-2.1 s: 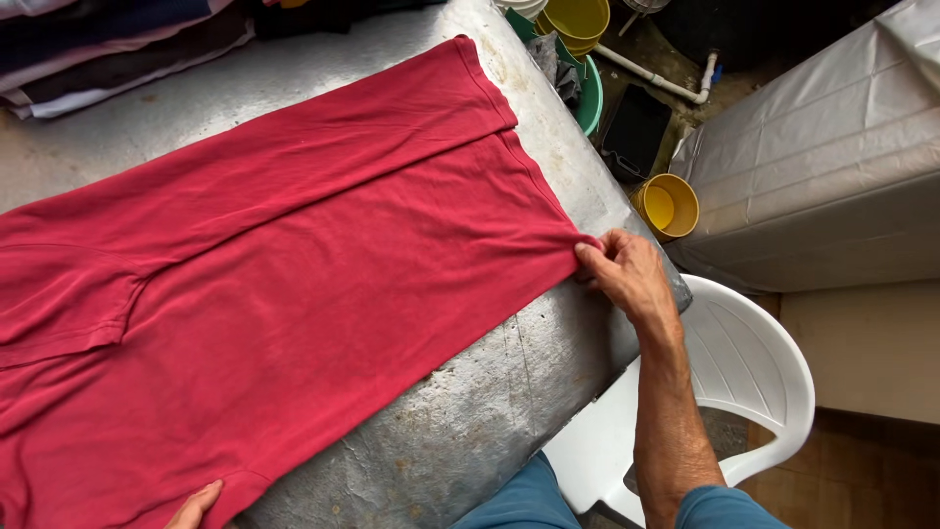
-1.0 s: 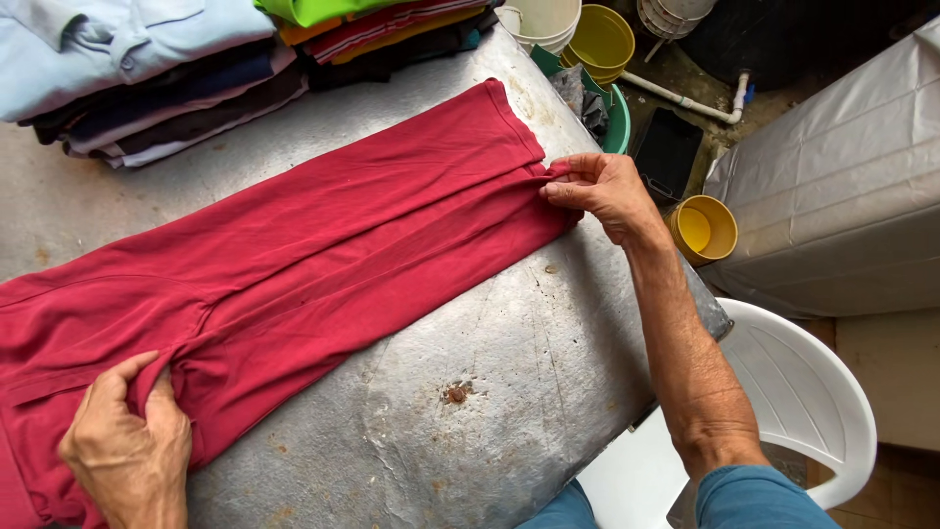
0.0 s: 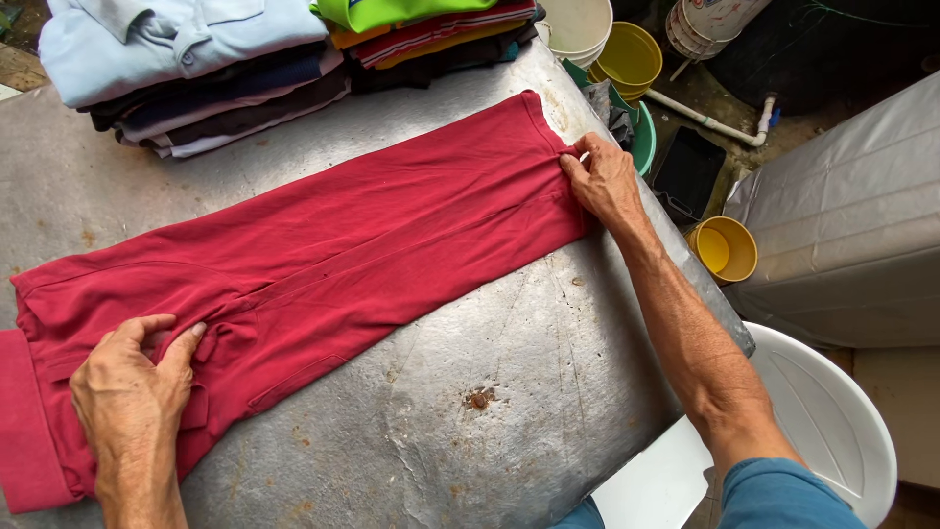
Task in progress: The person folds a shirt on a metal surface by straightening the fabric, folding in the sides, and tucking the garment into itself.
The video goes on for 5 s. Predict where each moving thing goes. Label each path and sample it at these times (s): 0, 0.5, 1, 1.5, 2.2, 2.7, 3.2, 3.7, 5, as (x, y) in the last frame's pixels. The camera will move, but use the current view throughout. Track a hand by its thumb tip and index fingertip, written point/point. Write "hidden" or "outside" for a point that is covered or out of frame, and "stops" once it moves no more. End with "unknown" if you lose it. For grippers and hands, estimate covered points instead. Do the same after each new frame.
red polo shirt: (316, 272) (331, 261) (333, 266) (329, 261) (320, 269) (339, 262) (350, 258) (341, 262) (329, 270)
left hand: (201, 329)/(170, 319) (222, 388)/(135, 324) (215, 405)/(155, 362) (89, 374)/(92, 373) (90, 308)/(59, 296) (72, 324)/(72, 325) (63, 314)/(39, 315) (84, 327)/(55, 317) (129, 489)/(95, 495)
right hand: (566, 159)/(571, 160) (546, 169)/(588, 128) (446, 244)/(446, 224) (216, 353)/(196, 318) (198, 349)/(198, 320) (195, 286)/(202, 282) (207, 285)/(214, 276) (200, 294)/(212, 290) (161, 356)/(178, 337)

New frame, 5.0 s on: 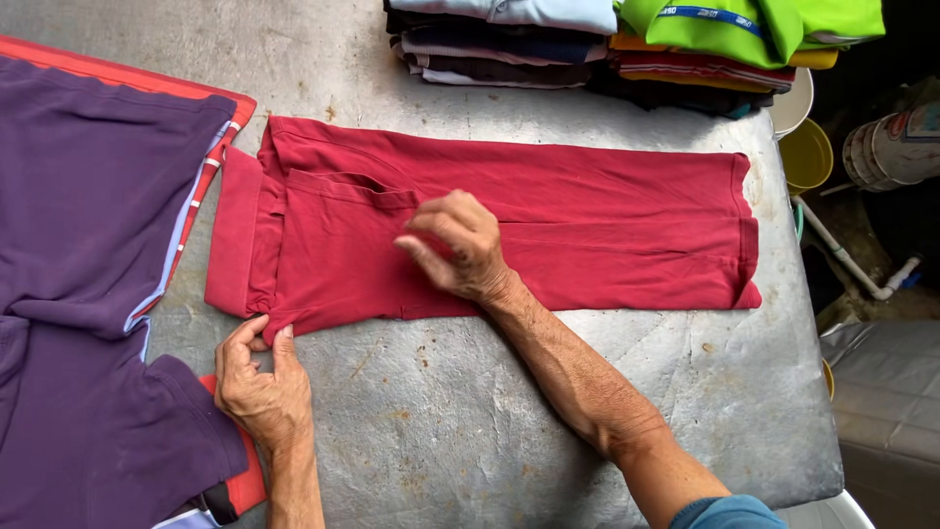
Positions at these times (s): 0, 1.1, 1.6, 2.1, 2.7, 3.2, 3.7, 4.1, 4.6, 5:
red polo shirt: (502, 228) hidden (502, 225) (502, 225) (541, 220) (555, 218) (573, 220) (573, 220) (509, 230) (548, 224)
right hand: (396, 238)/(409, 229) (497, 343)/(527, 265) (628, 316)/(675, 267) (757, 310)/(823, 294) (770, 306)/(770, 308) (792, 293)/(792, 289) (828, 291)/(815, 292) (758, 192)/(795, 174) (720, 171)/(728, 173) (741, 143)/(746, 153)

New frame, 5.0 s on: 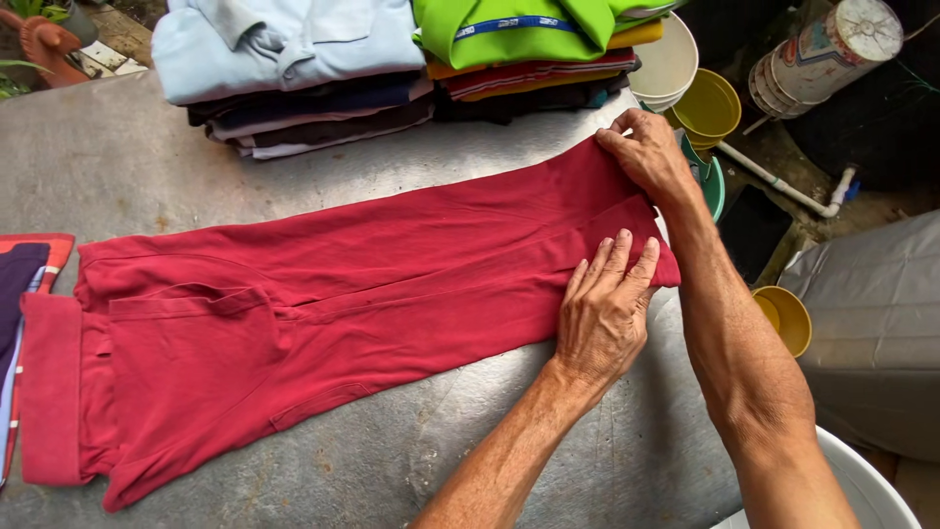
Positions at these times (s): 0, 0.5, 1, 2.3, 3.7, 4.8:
red polo shirt: (374, 294) (348, 298) (364, 294) (361, 300) (230, 349) (152, 377)
left hand: (654, 288)/(655, 242) (613, 310)/(539, 231) (550, 293)/(454, 230) (669, 301)/(655, 249) (266, 364)/(269, 277) outside
right hand: (597, 131)/(608, 139) (579, 117)/(590, 129) (610, 143)/(618, 150) (596, 157)/(610, 162) (302, 99)/(322, 107) (8, 249)/(5, 256)

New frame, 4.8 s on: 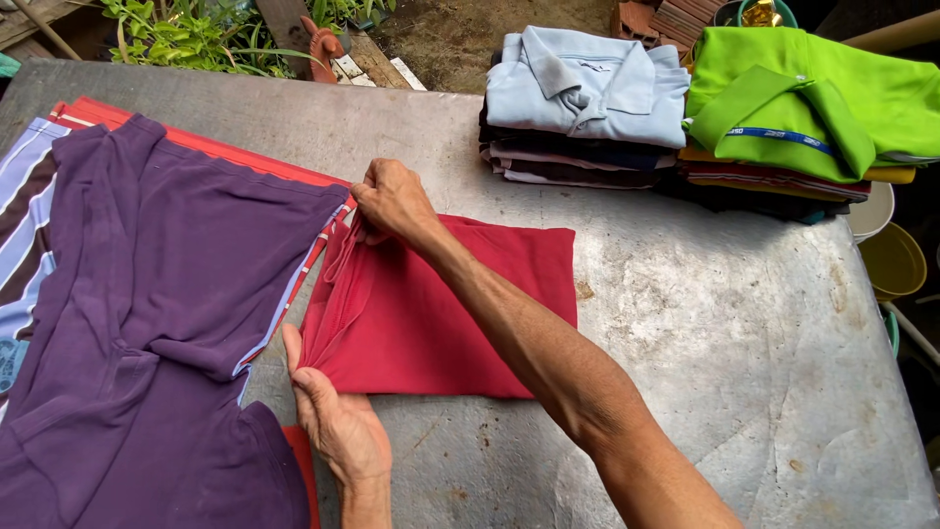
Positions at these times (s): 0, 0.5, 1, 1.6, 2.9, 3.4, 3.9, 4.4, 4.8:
red polo shirt: (433, 316) (428, 307) (428, 309) (459, 287) (457, 292) (456, 296) (454, 297) (450, 294) (449, 304)
left hand: (295, 374)/(287, 328) (364, 354)/(300, 327) (306, 344)/(304, 354) (322, 340)/(324, 315) (347, 328)/(317, 310) (348, 335)/(318, 314) (348, 334)/(317, 314) (348, 334)/(317, 314) (587, 419)/(553, 339)
right hand: (365, 193)/(361, 196) (350, 197)/(353, 205) (375, 225)/(375, 236) (319, 211)/(308, 185) (529, 244)/(543, 213) (538, 223)/(548, 226) (540, 220)/(558, 211) (533, 245)/(558, 218) (562, 242)/(570, 237)

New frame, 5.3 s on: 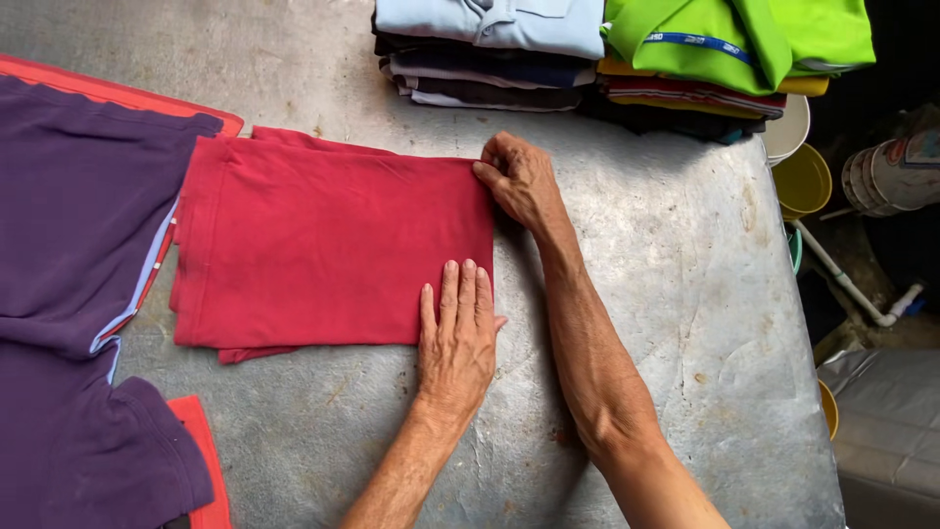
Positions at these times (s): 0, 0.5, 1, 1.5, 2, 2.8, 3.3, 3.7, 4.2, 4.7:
red polo shirt: (335, 247) (432, 263) (397, 257) (370, 261) (365, 246) (371, 236) (371, 236) (371, 236) (412, 280) (425, 295)
left hand: (505, 317)/(484, 273) (576, 367)/(551, 307) (420, 327)/(431, 280) (267, 300)/(302, 286) (360, 288)/(316, 245) (421, 324)/(356, 252) (459, 306)/(390, 233) (423, 302)/(400, 241) (350, 287)/(374, 259) (380, 345)/(376, 310)
right hand: (473, 168)/(484, 169) (584, 190)/(590, 196) (500, 136)/(512, 141) (359, 128)/(359, 130) (313, 130)/(333, 114) (369, 184)/(361, 137) (413, 243)/(373, 182) (418, 227)/(395, 167) (459, 225)/(436, 162) (391, 222)/(438, 194)

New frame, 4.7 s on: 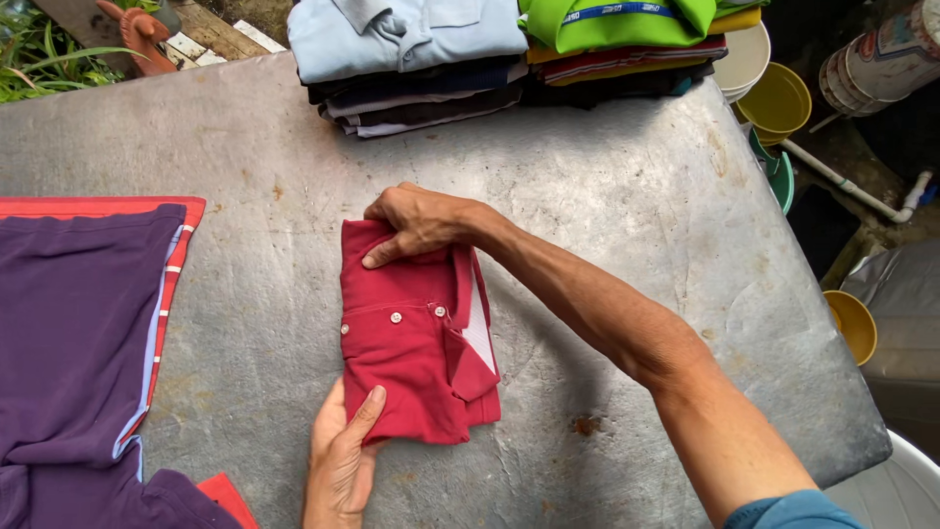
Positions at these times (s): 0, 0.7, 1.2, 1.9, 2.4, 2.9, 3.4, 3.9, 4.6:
red polo shirt: (414, 331) (402, 329) (419, 328) (429, 334) (434, 331) (431, 331) (433, 329) (425, 322) (402, 334)
left hand: (382, 390)/(372, 355) (452, 307)/(429, 247) (424, 245)/(409, 213) (446, 287)/(432, 251) (431, 263)/(429, 250) (435, 264)/(434, 248) (444, 293)/(431, 229) (434, 354)/(442, 313) (483, 404)/(426, 303)
right hand: (362, 271)/(401, 230) (427, 141)/(398, 134) (439, 239)/(437, 211) (433, 258)/(449, 239) (431, 246)/(447, 236) (428, 227)/(446, 231) (431, 239)/(449, 235) (432, 243)/(456, 235) (441, 300)/(424, 178)

